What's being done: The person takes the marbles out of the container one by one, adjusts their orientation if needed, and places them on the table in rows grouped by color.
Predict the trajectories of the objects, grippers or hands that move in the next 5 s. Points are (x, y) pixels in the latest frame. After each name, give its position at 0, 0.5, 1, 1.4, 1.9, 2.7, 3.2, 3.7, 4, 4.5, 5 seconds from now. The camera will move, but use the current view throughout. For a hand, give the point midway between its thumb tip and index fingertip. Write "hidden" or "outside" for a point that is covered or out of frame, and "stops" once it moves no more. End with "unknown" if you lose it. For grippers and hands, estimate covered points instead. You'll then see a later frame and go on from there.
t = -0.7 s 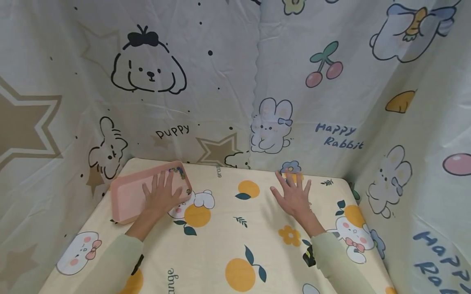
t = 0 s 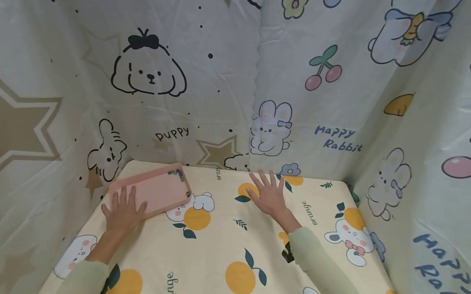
left hand: (142, 193) (131, 198) (126, 201) (122, 204) (119, 206) (117, 210) (116, 210) (116, 211) (116, 210) (118, 208) (122, 205)
right hand: (248, 181) (233, 181) (218, 184) (205, 187) unknown

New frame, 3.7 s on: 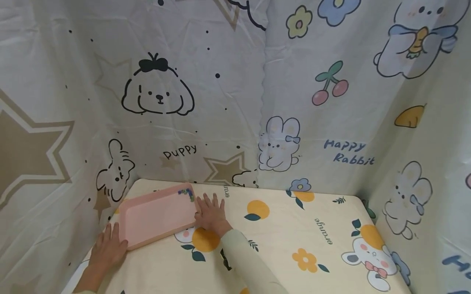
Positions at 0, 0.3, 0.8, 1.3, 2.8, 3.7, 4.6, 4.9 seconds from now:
pink plastic tray: (158, 216) (158, 215) (160, 214) (164, 213) (189, 207) (203, 205) (221, 205) (226, 205)
left hand: (123, 230) (123, 229) (125, 227) (129, 224) (155, 212) (170, 208) (189, 205) (194, 205)
right hand: (198, 203) (198, 204) (199, 203) (202, 204) (225, 200) (239, 202) (256, 205) (262, 206)

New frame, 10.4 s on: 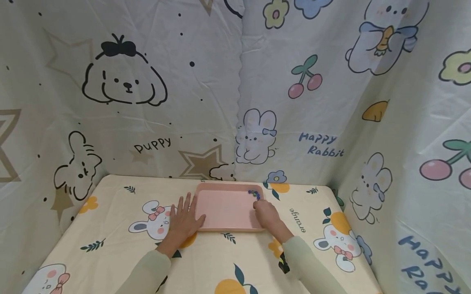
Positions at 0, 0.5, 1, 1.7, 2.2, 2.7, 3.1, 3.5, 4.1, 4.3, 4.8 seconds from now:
light blue glass marble: hidden hidden hidden hidden (252, 197) (249, 199) (243, 206) (233, 217) (217, 234) (214, 236) (207, 243)
right hand: (254, 207) (255, 209) (256, 210) (253, 208) (250, 196) (246, 197) (241, 205) (232, 216) (217, 231) (213, 234) (206, 242)

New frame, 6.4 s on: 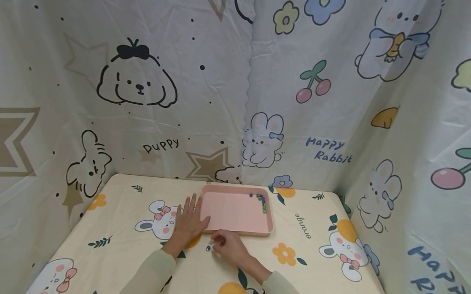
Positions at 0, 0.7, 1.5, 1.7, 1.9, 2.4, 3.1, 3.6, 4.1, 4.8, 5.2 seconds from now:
dark blue glass marble: (251, 195) (251, 195) (251, 195) (251, 195) (251, 196) (251, 195) (251, 195) (251, 195) (249, 197) (241, 208) (234, 224)
right hand: (214, 240) (243, 200) (250, 193) (249, 193) (248, 193) (248, 194) (249, 194) (249, 194) (247, 195) (239, 205) (232, 221)

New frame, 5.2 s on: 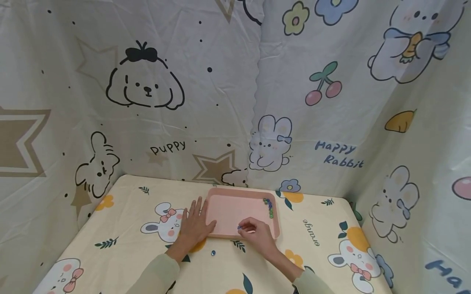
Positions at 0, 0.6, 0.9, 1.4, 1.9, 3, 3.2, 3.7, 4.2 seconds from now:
dark blue glass marble: (240, 229) (229, 250) (228, 252) stops
right hand: (238, 226) (228, 248) (228, 251) (228, 253) (227, 254) (253, 205) (258, 200) (262, 200) (264, 199)

